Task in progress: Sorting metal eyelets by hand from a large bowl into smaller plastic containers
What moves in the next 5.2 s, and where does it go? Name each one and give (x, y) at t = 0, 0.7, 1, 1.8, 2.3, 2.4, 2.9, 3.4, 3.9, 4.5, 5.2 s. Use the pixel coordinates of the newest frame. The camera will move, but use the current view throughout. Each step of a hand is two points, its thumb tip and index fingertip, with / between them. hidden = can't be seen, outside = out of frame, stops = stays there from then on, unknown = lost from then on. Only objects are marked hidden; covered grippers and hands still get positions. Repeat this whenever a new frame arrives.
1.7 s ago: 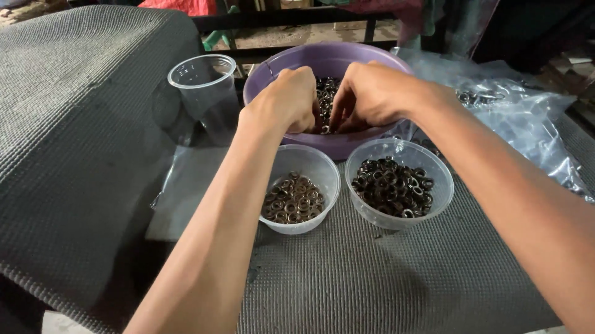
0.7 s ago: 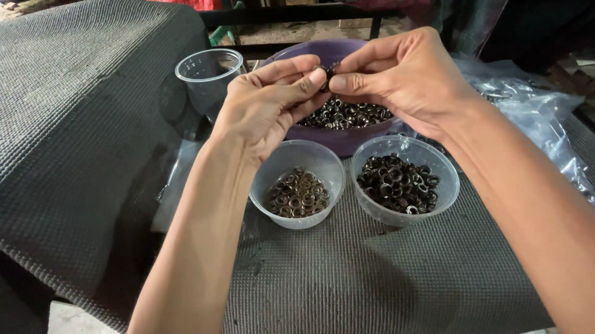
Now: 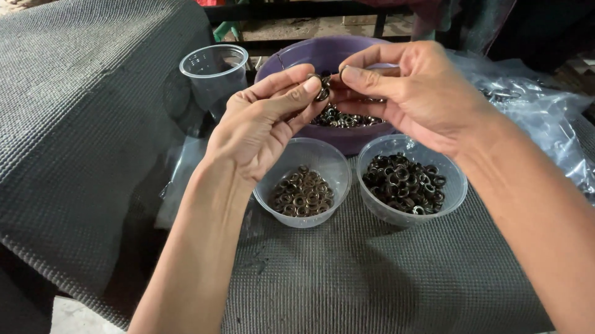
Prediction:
small bunch of metal eyelets: (321, 89) (347, 112) (290, 121) (286, 127) (304, 136) (332, 128) (351, 118) (326, 134) (352, 133) (384, 133) hidden
dark metal eyelet: hidden hidden hidden hidden hidden hidden hidden (390, 112) (365, 132) (404, 131) hidden
left hand: (311, 88)/(312, 71) (331, 115)/(333, 95) (280, 121)/(281, 105) (278, 123)/(278, 111) (291, 130)/(294, 121) (323, 129)/(322, 119) (340, 111)/(342, 104) (323, 129)/(318, 118) (335, 140)/(330, 121) (375, 133)/(381, 124) (409, 141)/(413, 126)
right hand: (344, 81)/(337, 75) (358, 115)/(350, 92) (319, 148)/(310, 113) (357, 142)/(357, 129) (365, 139)/(360, 121) (330, 157)/(331, 120) (352, 135)/(343, 111) (381, 124)/(381, 111) (360, 149)/(357, 121) (402, 147)/(394, 117) (407, 144)/(403, 122)

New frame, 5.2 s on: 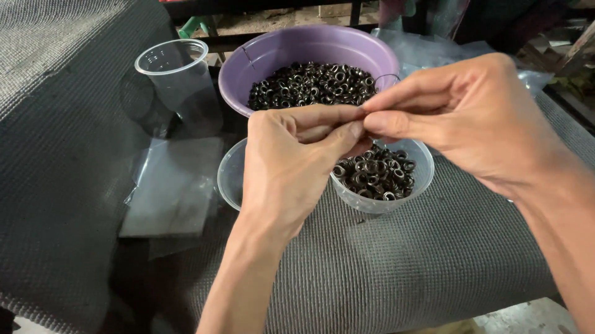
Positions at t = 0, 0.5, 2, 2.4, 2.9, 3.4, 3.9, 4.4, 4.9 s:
left hand: (366, 127)/(370, 112) (256, 145)/(253, 131) (267, 159)/(278, 157) (269, 169)/(281, 165) (265, 165)/(263, 150) (268, 111)/(278, 107) (287, 113)/(290, 87) (281, 108)/(300, 106) (283, 105)/(304, 102)
right hand: (366, 130)/(361, 108) (397, 115)/(392, 110) (298, 158)/(287, 140) (273, 168)/(264, 160) (373, 137)/(370, 131) (384, 91)/(381, 91) (368, 67)/(361, 57) (321, 112)/(309, 99) (330, 106)/(307, 116)

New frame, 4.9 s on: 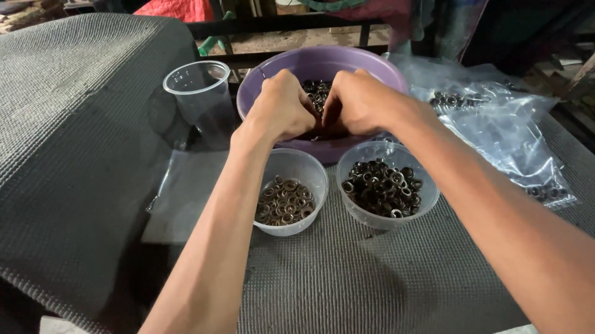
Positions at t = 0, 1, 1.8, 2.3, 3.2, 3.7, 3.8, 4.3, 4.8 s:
small bunch of metal eyelets: hidden (328, 93) (342, 89) (346, 87) (392, 128) (384, 127) (379, 129) (378, 129) (394, 146)
left hand: (297, 124)/(317, 120) (324, 90)/(320, 87) (323, 105)/(320, 103) (346, 98)/(330, 96) (393, 123)/(395, 119) (376, 125)/(375, 109) (375, 124)/(380, 112) (368, 122)/(378, 112) (381, 152)/(384, 140)
right hand: (342, 125)/(319, 134) (339, 92)/(334, 91) (344, 88)/(339, 87) (348, 82)/(345, 82) (398, 130)/(383, 126) (398, 129)/(381, 117) (389, 132)/(375, 118) (381, 126)/(373, 122) (396, 146)/(387, 142)

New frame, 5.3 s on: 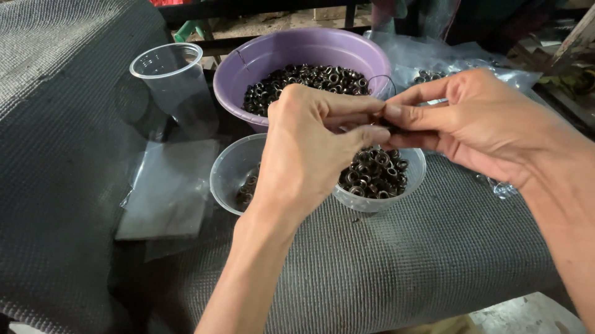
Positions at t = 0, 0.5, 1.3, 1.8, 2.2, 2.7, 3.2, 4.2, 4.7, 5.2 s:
small bunch of metal eyelets: (383, 121) (383, 122) (384, 127) (371, 119) (382, 111) (391, 107) (391, 108) hidden hidden hidden
left hand: (388, 133)/(398, 108) (377, 126)/(377, 117) (368, 113)/(365, 103) (368, 117)/(363, 106) (413, 131)/(410, 105) (375, 102)/(385, 100) (372, 110)/(378, 101) (287, 111)/(285, 80) (277, 115)/(284, 99) (279, 53)/(274, 51)
right hand: (386, 116)/(372, 116) (392, 124)/(372, 112) (391, 128)/(378, 122) (377, 123)/(367, 119) (387, 106)/(379, 107) (404, 103)/(382, 94) (404, 111)/(395, 96) (326, 106)/(316, 91) (326, 100)/(304, 118) (304, 81)/(296, 59)

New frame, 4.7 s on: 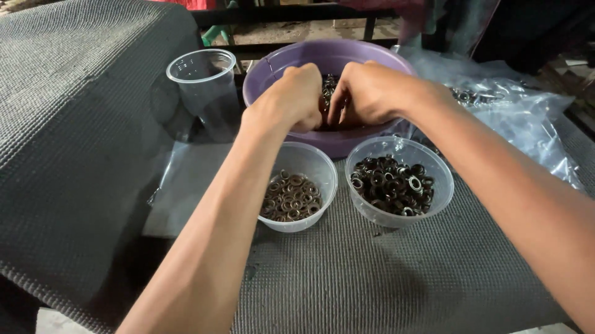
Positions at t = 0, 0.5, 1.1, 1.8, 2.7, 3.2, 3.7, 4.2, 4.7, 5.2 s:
small bunch of metal eyelets: hidden (298, 72) (303, 76) (289, 62) (287, 53) (284, 54) (288, 61) (283, 71) (286, 75) (285, 110)
dark metal eyelet: hidden hidden hidden hidden hidden hidden hidden hidden (309, 65) (295, 82)
left hand: (303, 125)/(309, 110) (312, 66)/(307, 64) (315, 71)/(311, 70) (292, 59)/(286, 58) (289, 50)/(285, 53) (285, 54)/(281, 55) (291, 62)/(289, 63) (285, 70)/(283, 73) (294, 76)/(290, 73) (305, 90)/(305, 86)
right hand: (353, 113)/(329, 130) (335, 95)/(328, 73) (319, 77)/(315, 65) (319, 61)/(318, 53) (403, 156)/(391, 131) (328, 132)/(316, 135) (303, 62)/(308, 50) (305, 84)/(303, 70) (305, 73)/(307, 68) (294, 80)/(300, 72)

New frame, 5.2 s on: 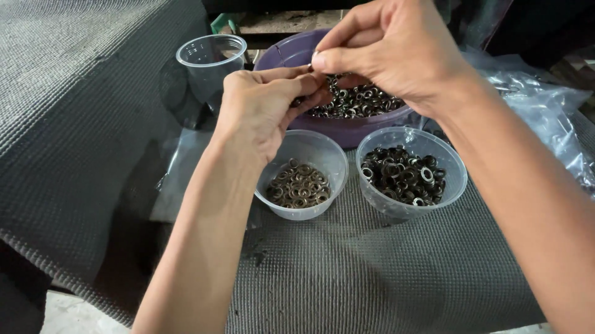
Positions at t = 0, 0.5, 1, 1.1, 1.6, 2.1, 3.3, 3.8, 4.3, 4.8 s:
small bunch of metal eyelets: (299, 96) (297, 99) (304, 75) (310, 75) (319, 95) (308, 99) (331, 137) (323, 121) hidden hidden
dark metal eyelet: hidden hidden hidden hidden (333, 71) (367, 45) hidden hidden hidden hidden
left hand: (320, 76)/(320, 72) (321, 70)/(320, 68) (300, 68)/(307, 69) (309, 69)/(311, 71) (323, 70)/(330, 72) (321, 73)/(324, 71) (344, 96)/(356, 98) (297, 82)/(329, 72) (255, 72)/(309, 76) (393, 137)/(389, 92)
right hand: (311, 64)/(317, 56) (411, 125)/(401, 123) (417, 119)/(398, 105) (398, 127)/(386, 108) (329, 69)/(325, 76) (368, 49)/(368, 39) (341, 96)/(340, 109) (408, 142)/(405, 136) (317, 137)/(308, 128) (392, 125)/(400, 124)

